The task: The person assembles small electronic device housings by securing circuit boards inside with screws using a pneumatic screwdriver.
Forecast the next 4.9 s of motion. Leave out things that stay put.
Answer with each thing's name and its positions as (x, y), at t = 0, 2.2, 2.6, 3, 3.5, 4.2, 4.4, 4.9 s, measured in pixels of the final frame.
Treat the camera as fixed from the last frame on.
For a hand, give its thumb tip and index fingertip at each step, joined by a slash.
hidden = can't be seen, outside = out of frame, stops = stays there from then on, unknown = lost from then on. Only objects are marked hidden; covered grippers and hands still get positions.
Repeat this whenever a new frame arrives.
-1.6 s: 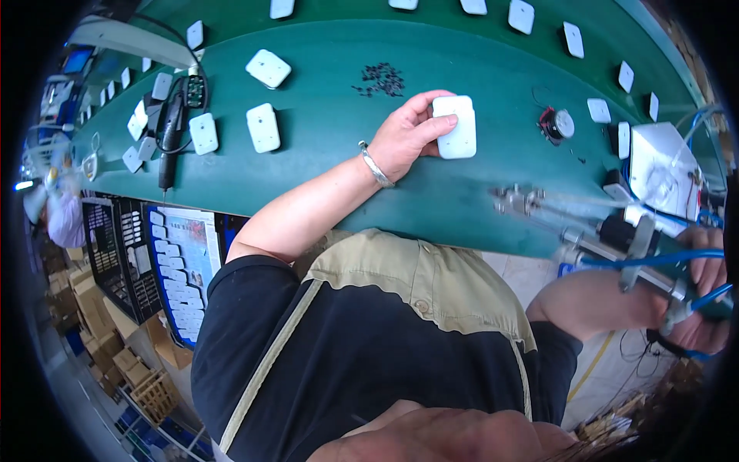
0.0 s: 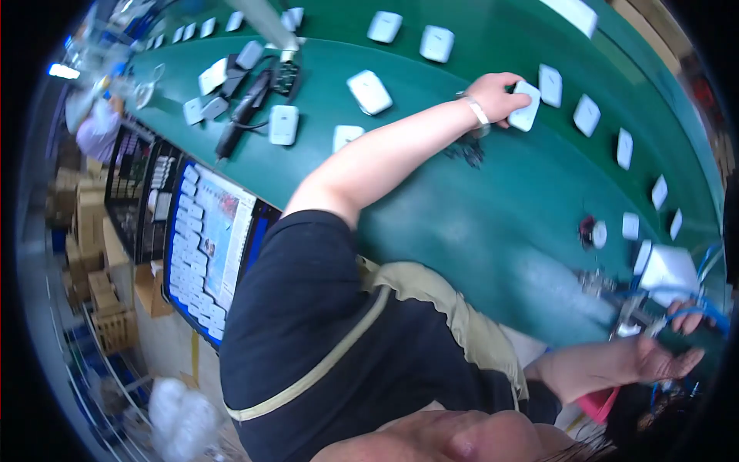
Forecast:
pneumatic screwdriver with blue hoses: (658, 318) (630, 327) (631, 326) (639, 336) (630, 328) (633, 337) (624, 358) (638, 332)
white device housing: (524, 105) (538, 253) (540, 255) (523, 228) (534, 253) (529, 221) (508, 214) (454, 46)
left hand: (534, 104)/(528, 91) (545, 248)/(552, 237) (547, 253)/(557, 242) (531, 236)/(538, 213) (539, 254)/(547, 236) (535, 225)/(542, 210) (520, 210)/(525, 197) (475, 43)/(463, 25)

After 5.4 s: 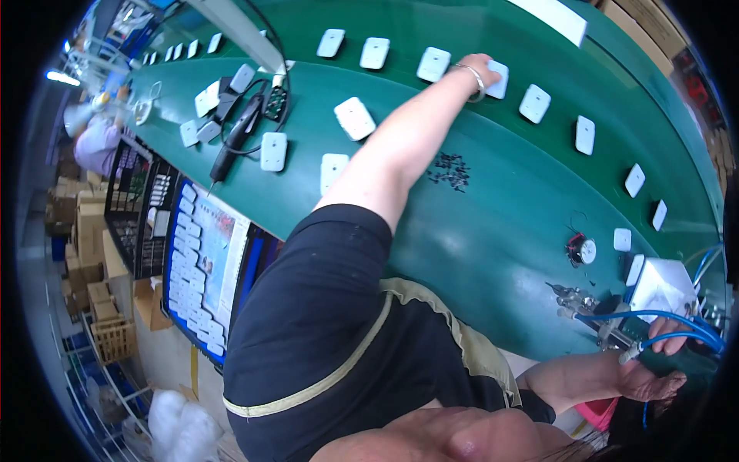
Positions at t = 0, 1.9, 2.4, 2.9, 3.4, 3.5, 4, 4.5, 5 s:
pneumatic screwdriver with blue hoses: (629, 335) hidden (611, 344) (611, 343) (613, 344) (613, 344) (617, 330) (636, 313) (628, 304)
white device housing: (495, 79) (494, 265) (506, 272) (505, 274) (502, 274) (505, 270) (496, 254) (507, 262) (484, 250)
left hand: (505, 79)/(493, 60) (509, 269)/(517, 254) (512, 271)/(524, 255) (507, 270)/(519, 254) (503, 266)/(517, 253) (503, 263)/(518, 252) (502, 254)/(515, 233) (516, 263)/(530, 239) (491, 251)/(504, 231)

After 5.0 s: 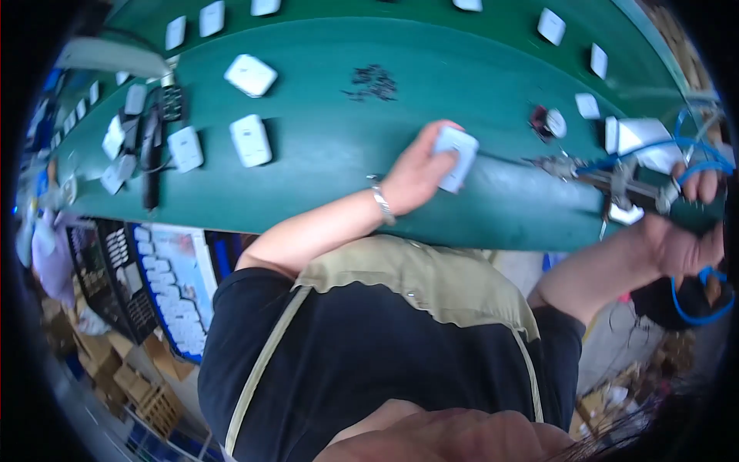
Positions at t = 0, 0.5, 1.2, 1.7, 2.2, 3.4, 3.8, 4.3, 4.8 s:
pneumatic screwdriver with blue hoses: (635, 187) (626, 234) (628, 215) (615, 209) hidden (623, 237) (635, 208) (627, 197) (629, 197)
white device housing: (455, 158) (480, 160) (496, 160) (492, 158) (488, 161) (395, 55) outside outside hidden
white device housing: outside outside outside outside outside outside outside outside (475, 142)
left hand: (463, 158)/(470, 133) (483, 150)/(491, 132) (495, 143)/(504, 131) (489, 148)/(497, 133) (488, 153)/(490, 138) (407, 45)/(404, 30) outside outside (486, 134)/(485, 118)

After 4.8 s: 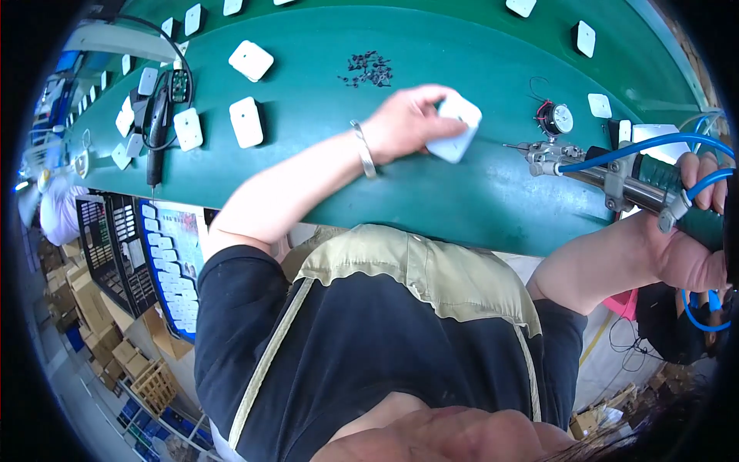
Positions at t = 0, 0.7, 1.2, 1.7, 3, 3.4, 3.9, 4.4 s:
pneumatic screwdriver with blue hoses: (629, 181) (618, 189) (605, 161) (641, 187) (626, 192) (618, 202) (619, 214) (618, 205)
white device housing: (454, 127) (478, 166) (467, 166) (427, 142) (450, 145) (471, 154) (466, 155) (429, 149)
left hand: (469, 119)/(469, 103) (494, 168)/(495, 147) (492, 149)/(486, 118) (454, 132)/(456, 116) (458, 140)/(456, 116) (477, 149)/(479, 126) (472, 151)/(473, 123) (472, 184)/(476, 148)

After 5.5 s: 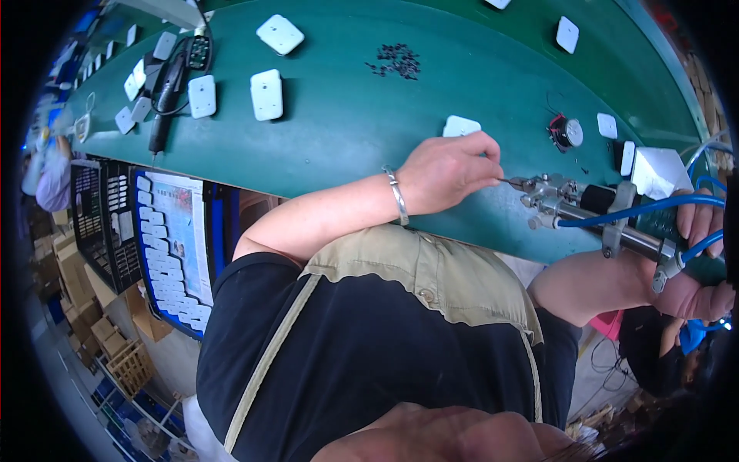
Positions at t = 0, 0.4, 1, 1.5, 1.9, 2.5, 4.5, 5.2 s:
pneumatic screwdriver with blue hoses: (629, 223) (623, 218) (624, 217) (620, 212) (617, 212) (635, 243) (625, 188) (628, 184)
white device housing: (461, 132) (461, 132) (462, 148) (478, 155) (486, 159) (451, 128) hidden hidden
left hand: (495, 183)/(500, 176) (492, 184)/(497, 175) (455, 152)/(458, 110) (479, 157)/(486, 130) (484, 158)/(491, 136) (458, 129)/(463, 105) (495, 166)/(498, 143) (508, 167)/(508, 146)

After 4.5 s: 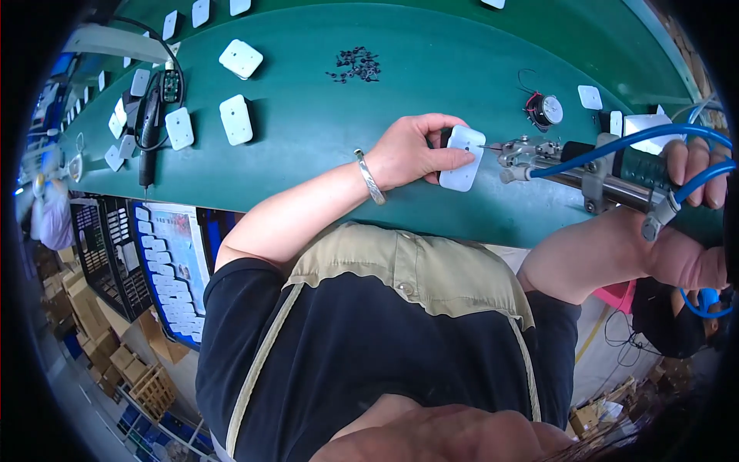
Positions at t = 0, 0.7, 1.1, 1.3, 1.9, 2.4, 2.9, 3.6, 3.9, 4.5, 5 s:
pneumatic screwdriver with blue hoses: (612, 173) (610, 171) (611, 167) (619, 183) (618, 194) (600, 189) (619, 191) (612, 196) (597, 183) (633, 208) (634, 177)
white device housing: (462, 158) (468, 161) (448, 146) (435, 141) (466, 145) (468, 148) (462, 142) (477, 148) (473, 142) outside outside
left hand: (473, 160)/(475, 135) (484, 160)/(484, 137) (460, 146)/(463, 126) (447, 133)/(449, 116) (469, 137)/(475, 122) (473, 139)/(473, 119) (464, 139)/(465, 119) (477, 145)/(479, 123) (472, 138)/(476, 116) outside outside

